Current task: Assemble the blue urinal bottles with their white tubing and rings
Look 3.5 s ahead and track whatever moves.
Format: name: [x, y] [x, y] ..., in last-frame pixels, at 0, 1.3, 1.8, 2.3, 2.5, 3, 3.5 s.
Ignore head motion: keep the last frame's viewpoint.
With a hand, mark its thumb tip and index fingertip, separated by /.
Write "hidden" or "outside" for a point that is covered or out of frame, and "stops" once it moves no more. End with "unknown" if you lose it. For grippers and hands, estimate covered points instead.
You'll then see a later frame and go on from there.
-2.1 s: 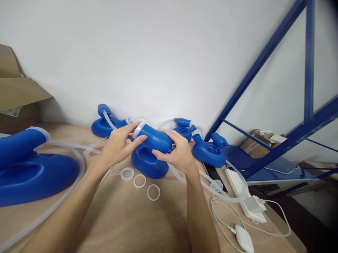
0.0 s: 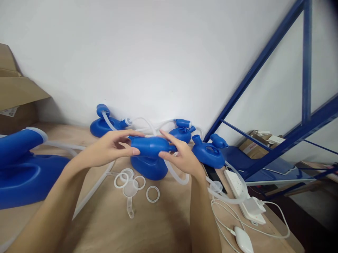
blue urinal receiver cup: [151, 145] [174, 134] stops
blue urinal bottle: [149, 166] [160, 154] [166, 151] stops
blue urinal bottle: [107, 126] [107, 126] [110, 128] [122, 142] [121, 143] [123, 145] [126, 144]
blue urinal receiver cup: [103, 110] [103, 110] [106, 110] [116, 122] [120, 123] [123, 124] [124, 124]
white corrugated tube with connector: [149, 124] [149, 124] [164, 142] [177, 154] [176, 161] [177, 162] [179, 165]
right hand: [158, 152]/[157, 130] [152, 148]/[159, 145] [141, 149]/[145, 138] [138, 143]/[145, 133] [139, 145]/[143, 139] [138, 146]/[142, 141] [138, 147]/[142, 141]

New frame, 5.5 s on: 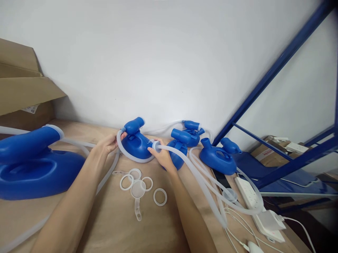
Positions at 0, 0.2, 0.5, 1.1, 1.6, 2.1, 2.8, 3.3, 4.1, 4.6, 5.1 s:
blue urinal receiver cup: [134, 126] [134, 126] [134, 126] [134, 126] [134, 126] [134, 126] [143, 122] [152, 114] [185, 138] [185, 146] [182, 142]
white corrugated tube with connector: [193, 169] [193, 168] [192, 168] [192, 169] [193, 169] [190, 178] [185, 181] [197, 173] [215, 200] [216, 205] [198, 173]
translucent cap with strap: hidden hidden hidden hidden hidden hidden hidden [162, 108] [198, 134] [197, 139] [205, 145]

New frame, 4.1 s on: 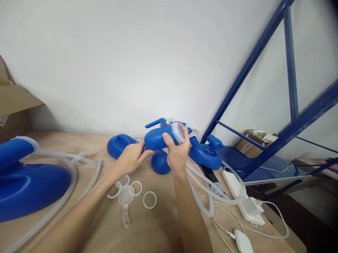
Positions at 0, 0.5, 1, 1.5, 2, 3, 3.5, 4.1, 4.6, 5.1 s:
blue urinal receiver cup: [160, 138] [160, 144] [159, 141] [166, 149] [165, 147] [157, 141] [149, 142] [141, 141] [134, 148] [120, 135]
white corrugated tube with connector: [194, 193] [197, 197] [179, 170] [182, 182] [181, 181] [175, 180] stops
translucent cap with strap: [178, 133] [177, 138] [184, 143] [188, 148] [185, 147] [176, 144] [169, 144] [161, 145] [156, 151] [141, 184]
white plastic ring: hidden hidden hidden hidden hidden hidden hidden hidden [152, 151] [139, 134]
left hand: [154, 149]/[152, 148] [158, 159]/[154, 163] [151, 147]/[151, 150] [155, 157]/[155, 150] [151, 152]/[152, 149] [154, 151]/[150, 127] [149, 149]/[145, 129] [144, 145]/[140, 132] [135, 153]/[138, 138] [121, 141]/[123, 127]
right hand: [164, 133]/[175, 123] [162, 143]/[170, 127] [165, 150]/[178, 132] [174, 146]/[172, 135] [170, 146]/[174, 133] [161, 141]/[168, 130] [158, 138]/[169, 133] [148, 151]/[153, 131] [145, 161]/[148, 138] [132, 195]/[134, 174]

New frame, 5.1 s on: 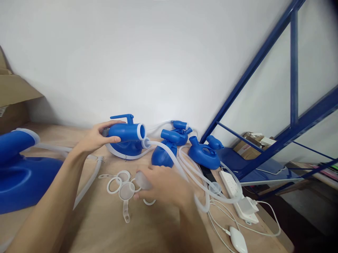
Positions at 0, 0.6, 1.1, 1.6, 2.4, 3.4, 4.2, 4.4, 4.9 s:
blue urinal bottle: [127, 148] [127, 148] [127, 148] [127, 148] [122, 142] [127, 142] [142, 131] [147, 124] [138, 130]
blue urinal receiver cup: [125, 132] [131, 137] [132, 142] [119, 124] [110, 123] [121, 127] [143, 119] [161, 110] [157, 113]
white corrugated tube with connector: [178, 167] [178, 167] [178, 167] [178, 167] [184, 165] [182, 172] [204, 160] [223, 160] [228, 160]
white plastic ring: [142, 131] [148, 138] [150, 144] [140, 164] [134, 184] stops
left hand: [124, 137]/[125, 124] [131, 143]/[133, 129] [132, 150]/[136, 132] [114, 128]/[116, 120] [110, 121]/[110, 130] [117, 121]/[113, 133] [107, 121]/[105, 125] [90, 126]/[75, 123] [95, 132]/[81, 134]
right hand: [134, 192]/[136, 171] [152, 140]/[155, 139] [144, 147]/[150, 154] [136, 168]/[144, 172] [138, 150]/[145, 138] [136, 150]/[132, 144] [152, 137]/[153, 131] [165, 131]/[171, 125] [167, 131]/[171, 125]

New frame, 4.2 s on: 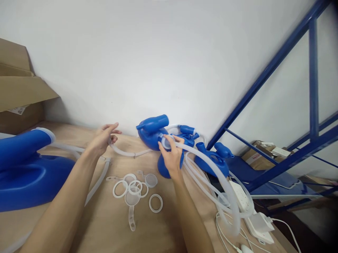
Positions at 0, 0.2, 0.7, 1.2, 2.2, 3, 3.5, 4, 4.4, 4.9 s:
blue urinal bottle: [154, 136] [160, 130] [149, 135] [137, 154] stops
blue urinal receiver cup: [153, 124] [172, 116] [168, 118] [143, 135] [149, 141] [147, 141] [148, 141] [143, 137] [145, 139] [146, 140]
white corrugated tube with connector: [217, 171] [238, 173] [248, 174] [215, 172] [201, 177] [203, 178] [215, 171] [208, 201] [210, 207] [210, 207]
left hand: [118, 123]/[116, 127] [101, 128]/[88, 123] [105, 134]/[92, 135] [143, 149]/[139, 141] [145, 154]/[142, 143] [145, 153]/[141, 142] [146, 153]/[141, 143] [143, 151]/[137, 141] [144, 151]/[139, 141] [144, 154]/[139, 143]
right hand: [161, 142]/[163, 135] [175, 137]/[181, 131] [177, 137]/[181, 131] [157, 144]/[158, 140] [154, 151]/[153, 151] [165, 157]/[160, 150] [167, 155]/[160, 150] [160, 164]/[165, 152] [157, 150]/[159, 154] [159, 149]/[162, 157]

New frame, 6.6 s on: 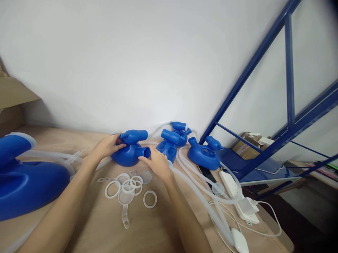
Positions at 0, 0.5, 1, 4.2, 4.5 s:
blue urinal bottle: [127, 153] [129, 151] [128, 144] [101, 135] [101, 135]
blue urinal receiver cup: [134, 136] [136, 135] [128, 126] [109, 120] [109, 120]
white corrugated tube with connector: [198, 193] [198, 193] [198, 193] hidden [141, 165]
left hand: [126, 144]/[124, 140] [131, 149]/[129, 141] [131, 154]/[125, 133] unknown
right hand: [139, 156]/[146, 149] [137, 155]/[146, 148] [142, 161]/[147, 148] [199, 163]/[198, 150] [188, 175]/[186, 174]

